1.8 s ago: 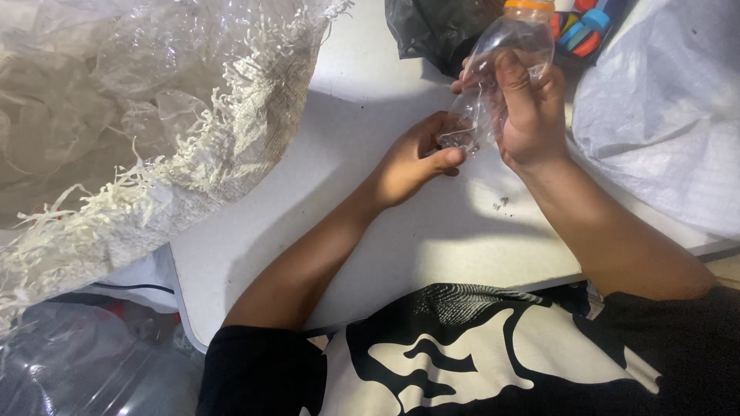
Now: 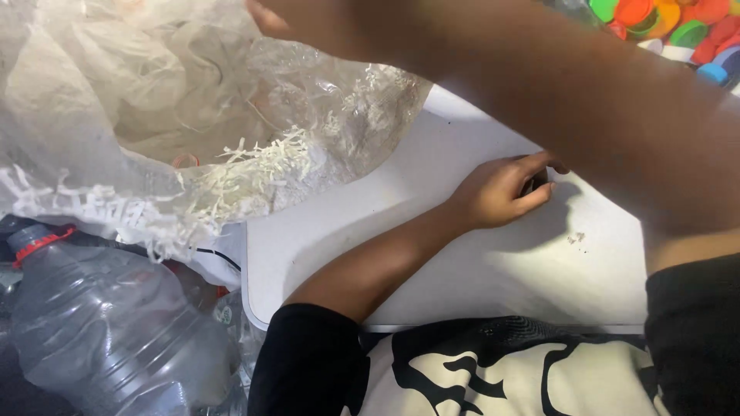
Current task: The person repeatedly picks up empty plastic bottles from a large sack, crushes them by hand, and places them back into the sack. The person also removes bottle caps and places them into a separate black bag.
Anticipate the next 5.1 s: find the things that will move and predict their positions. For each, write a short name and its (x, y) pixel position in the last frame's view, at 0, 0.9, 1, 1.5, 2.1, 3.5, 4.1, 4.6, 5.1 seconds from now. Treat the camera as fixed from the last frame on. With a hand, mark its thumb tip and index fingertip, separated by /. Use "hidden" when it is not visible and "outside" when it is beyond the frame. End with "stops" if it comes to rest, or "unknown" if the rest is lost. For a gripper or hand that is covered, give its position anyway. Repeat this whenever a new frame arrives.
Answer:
small clear bottle with light blue neck ring: hidden hidden hidden hidden hidden (525, 131) (534, 131) (533, 123) (535, 143)
orange bottle cap: hidden hidden hidden hidden hidden (580, 148) (603, 131) (583, 113) (614, 114)
left hand: (550, 189)/(558, 166) (538, 189)/(546, 178) (537, 188)/(546, 177) (535, 193)/(545, 181) (535, 195)/(545, 183) (496, 106)/(489, 132) (511, 125)/(503, 122) (521, 145)/(530, 102) (533, 161)/(540, 122)
right hand: (259, 13)/(279, 15) outside/(732, 123) outside/(732, 123) outside outside (549, 145)/(565, 124) (567, 132)/(571, 122) (615, 109)/(591, 122) (589, 119)/(596, 150)

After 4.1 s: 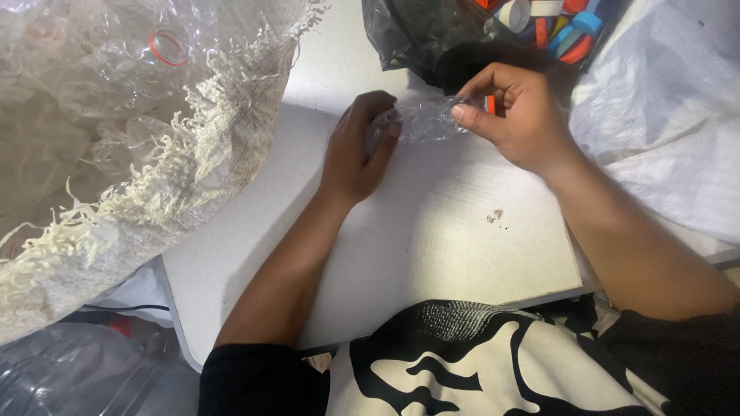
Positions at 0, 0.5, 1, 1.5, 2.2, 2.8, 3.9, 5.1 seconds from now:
small clear bottle with light blue neck ring: (425, 120) (422, 112) (431, 131) (422, 118) (414, 99) (429, 81) hidden hidden
orange bottle cap: (490, 105) (465, 92) (487, 90) (515, 88) hidden hidden hidden hidden
left hand: (399, 121)/(395, 117) (421, 135)/(412, 91) (434, 150)/(427, 110) (401, 127)/(429, 139) (414, 121)/(411, 124) (416, 126)/(415, 131) (435, 132)/(428, 132) (456, 138)/(459, 132)
right hand: (457, 113)/(461, 102) (489, 83)/(478, 97) (472, 96)/(494, 123) (517, 108)/(515, 86) (426, 115)/(418, 110) (422, 130)/(427, 97) outside outside

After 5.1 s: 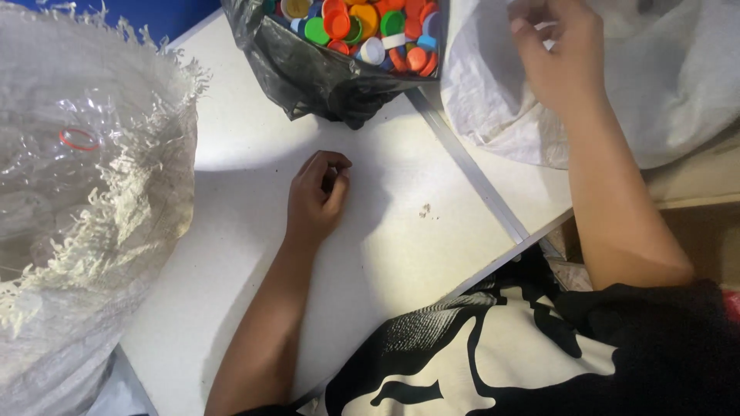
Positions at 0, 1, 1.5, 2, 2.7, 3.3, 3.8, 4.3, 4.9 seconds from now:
clear bottle with yellow neck ring: hidden hidden (524, 20) (327, 138) (359, 136) (373, 130) (371, 129) (351, 132) (364, 148)
yellow bottle cap: hidden hidden hidden (321, 73) (388, 84) (408, 59) (406, 54) (410, 89) (414, 112)
left hand: (345, 172)/(345, 166) (354, 168)/(355, 164) (346, 172)/(351, 170) (325, 167)/(313, 126) (367, 175)/(326, 130) (371, 192)/(367, 158) (358, 188)/(363, 152) (327, 177)/(304, 132) (323, 179)/(335, 166)
right hand: (518, 29)/(511, 24) outside (508, 54)/(528, 22) (363, 159)/(352, 149) (367, 139)/(349, 114) (393, 107)/(370, 104) (385, 108)/(362, 102) (420, 79)/(420, 108) (407, 100)/(435, 115)

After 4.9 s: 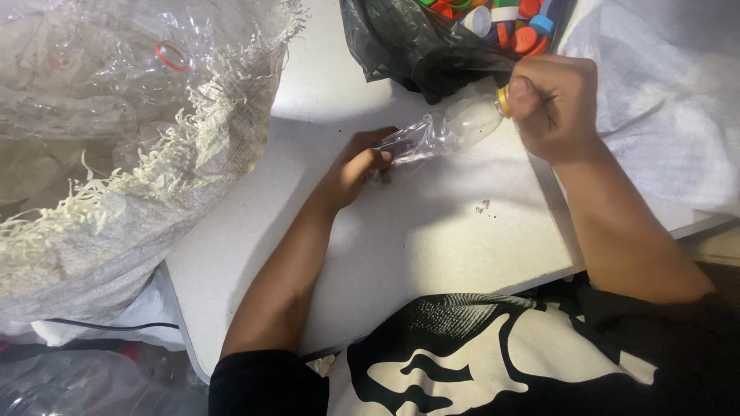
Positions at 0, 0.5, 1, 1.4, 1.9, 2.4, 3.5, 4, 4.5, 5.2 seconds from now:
clear bottle with yellow neck ring: (439, 131) (421, 141) (372, 71) (435, 94) (442, 84) (379, 75) hidden hidden hidden hidden
left hand: (387, 154)/(398, 145) (376, 149)/(403, 191) (364, 129)/(374, 107) (431, 155)/(398, 109) (419, 146)/(411, 124) (390, 136)/(388, 108) (427, 153)/(422, 149) (423, 157)/(416, 155) (424, 158)/(419, 158) (418, 151)/(424, 142)
right hand: (512, 84)/(525, 110) (511, 106)/(507, 73) unknown

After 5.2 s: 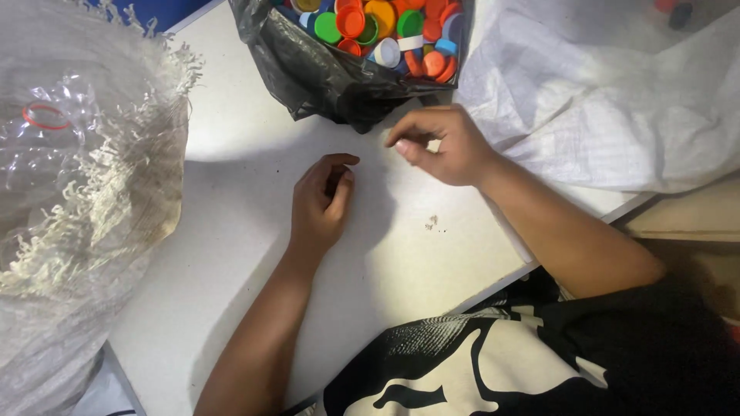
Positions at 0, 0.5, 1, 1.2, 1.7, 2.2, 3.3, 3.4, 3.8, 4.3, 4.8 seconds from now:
tall crumpled clear bottle: hidden hidden hidden hidden (491, 75) (316, 113) (381, 139) (394, 145) (394, 117) (385, 136) (403, 135)
dark blue bottle cap: hidden hidden hidden hidden hidden (322, 59) (443, 73) (463, 81) (456, 75) (452, 93) (477, 73)
left hand: (349, 177)/(354, 166) (352, 178)/(357, 168) (355, 181)/(360, 171) (358, 181)/(362, 171) (355, 180)/(361, 170) (329, 166)/(323, 142) (333, 193)/(355, 223) (342, 206)/(352, 242) (384, 209)/(333, 141) (355, 185)/(342, 165) (347, 187)/(366, 194)
right hand: (404, 142)/(396, 141) (416, 143)/(411, 139) unknown

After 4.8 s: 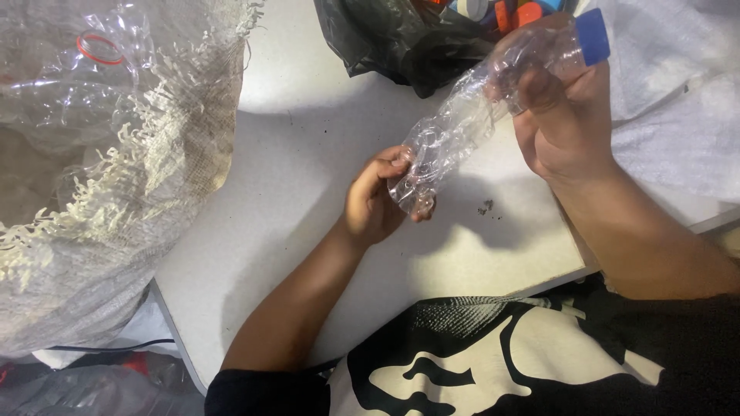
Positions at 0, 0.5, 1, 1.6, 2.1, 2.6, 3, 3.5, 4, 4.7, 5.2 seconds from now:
tall crumpled clear bottle: (476, 110) (465, 110) (420, 84) (441, 96) (413, 79) (372, 63) (434, 80) (445, 83) (446, 87) (436, 90) (429, 91)
dark blue bottle cap: (592, 37) (575, 50) (522, 21) (555, 1) outside hidden hidden hidden hidden hidden hidden
left hand: (399, 162)/(420, 173) (385, 161)/(413, 167) (405, 153)/(370, 104) (410, 161)/(389, 111) (371, 148)/(382, 114) (356, 140)/(346, 96) (419, 171)/(386, 115) (432, 168)/(406, 128) (429, 183)/(414, 156) (418, 165)/(414, 127) (432, 185)/(419, 132)
right hand: (537, 83)/(522, 55) (509, 97)/(511, 58) (548, 66)/(530, 26) (550, 50)/(561, 70) (587, 24)/outside unknown

